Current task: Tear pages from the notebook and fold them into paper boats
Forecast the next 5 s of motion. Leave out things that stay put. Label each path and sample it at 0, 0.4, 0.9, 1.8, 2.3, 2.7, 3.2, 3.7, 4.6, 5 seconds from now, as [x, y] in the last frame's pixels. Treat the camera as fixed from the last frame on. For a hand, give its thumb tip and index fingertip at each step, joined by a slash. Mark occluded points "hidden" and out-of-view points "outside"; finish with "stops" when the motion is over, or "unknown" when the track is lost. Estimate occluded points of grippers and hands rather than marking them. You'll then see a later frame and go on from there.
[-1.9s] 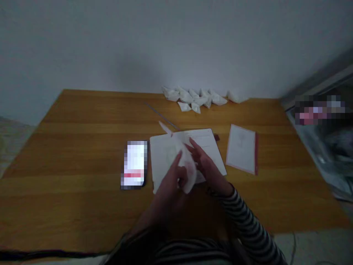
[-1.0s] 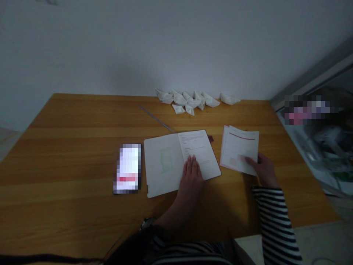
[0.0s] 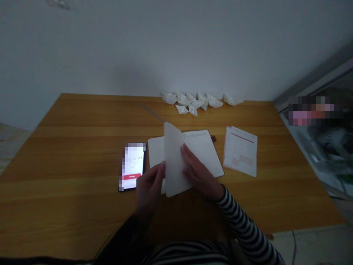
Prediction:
notebook page with gray text: [175, 160] [171, 164] [172, 166] [174, 168] [174, 167] [174, 167] [173, 167] [173, 168] [172, 169] [170, 169]
left hand: [166, 164]/[169, 164] [165, 156]/[157, 144] unknown
right hand: [183, 171]/[182, 149] [182, 156]/[174, 145] [187, 141]/[182, 129] stops

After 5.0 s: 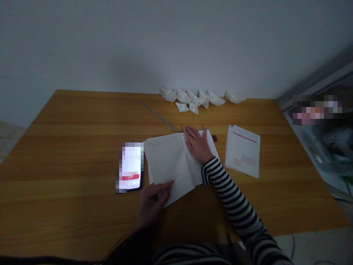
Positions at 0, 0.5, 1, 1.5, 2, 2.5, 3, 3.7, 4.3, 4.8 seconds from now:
notebook page with gray text: [169, 169] [169, 171] [169, 171] [169, 171] [167, 170] [150, 175] [201, 155] [248, 154] [243, 153] [243, 153]
white notebook page: hidden hidden hidden hidden hidden hidden hidden [204, 152] [204, 153] [177, 160]
left hand: [170, 187]/[173, 184] [172, 192]/[171, 179] [169, 196]/[172, 188] [171, 196]/[172, 192] [170, 197]/[170, 196] [147, 198]/[139, 201] [215, 192]/[216, 159] [204, 177]/[202, 161] [202, 175]/[202, 162] [170, 170]/[164, 161]

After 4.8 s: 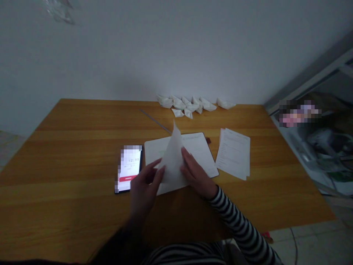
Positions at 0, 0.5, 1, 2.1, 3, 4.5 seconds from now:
white notebook page: [173, 160] [168, 168] [171, 169] hidden [164, 166] [165, 169]
left hand: [166, 169]/[161, 161] [160, 163]/[154, 151] [163, 166]/[156, 156] unknown
right hand: [182, 168]/[181, 151] [181, 147]/[176, 137] [180, 142]/[177, 131] [181, 142]/[178, 132] stops

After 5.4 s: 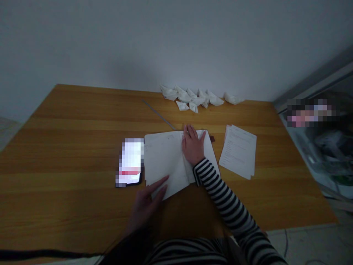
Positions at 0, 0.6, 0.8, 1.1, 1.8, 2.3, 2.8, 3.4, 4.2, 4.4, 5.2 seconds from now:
white notebook page: [167, 165] [165, 165] [165, 165] [164, 166] [165, 150] [235, 157] [240, 151] stops
white notebook page: hidden hidden hidden hidden [202, 151] [202, 151] [202, 151] [202, 151] [186, 152] [179, 154] [172, 163]
left hand: [167, 187]/[167, 178] [164, 186]/[164, 177] [164, 186]/[164, 177] [161, 187]/[162, 179] [177, 180]/[168, 153] [212, 186]/[218, 171] [197, 179]/[192, 159] [196, 176]/[193, 160] [179, 160]/[183, 155] [179, 160]/[182, 163] [171, 148]/[164, 139]

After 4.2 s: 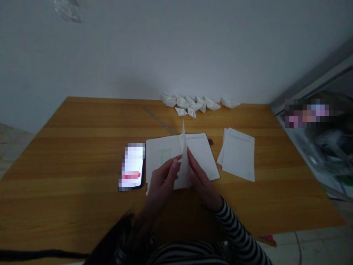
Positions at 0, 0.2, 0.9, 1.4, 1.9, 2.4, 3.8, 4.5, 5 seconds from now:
white notebook page: [184, 155] [177, 156] [172, 166] [171, 168] [172, 169] [170, 168] [170, 169] [167, 170] [166, 170]
left hand: [177, 162]/[182, 157] [177, 162]/[181, 165] [170, 151]/[164, 144] [161, 153]/[159, 150] [161, 157]/[156, 149] [159, 156]/[148, 147] [166, 170]/[141, 153] [163, 172]/[144, 155] unknown
right hand: [190, 174]/[189, 152] [183, 180]/[182, 156] [183, 148]/[177, 137] [185, 141]/[178, 131] stops

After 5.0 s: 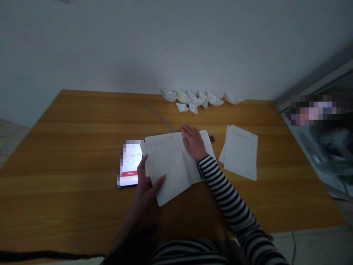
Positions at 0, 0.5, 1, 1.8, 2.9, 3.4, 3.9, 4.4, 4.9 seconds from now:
white notebook page: [166, 169] [167, 169] [165, 169] [164, 169] [169, 149] [234, 153] [239, 152] stops
right hand: [185, 137]/[180, 127] [185, 137]/[180, 127] [185, 137]/[180, 127] [185, 137]/[180, 128] [192, 176]/[181, 152] [243, 168]/[235, 164] [254, 172]/[254, 164] [228, 170]/[226, 156] [226, 169]/[223, 156]

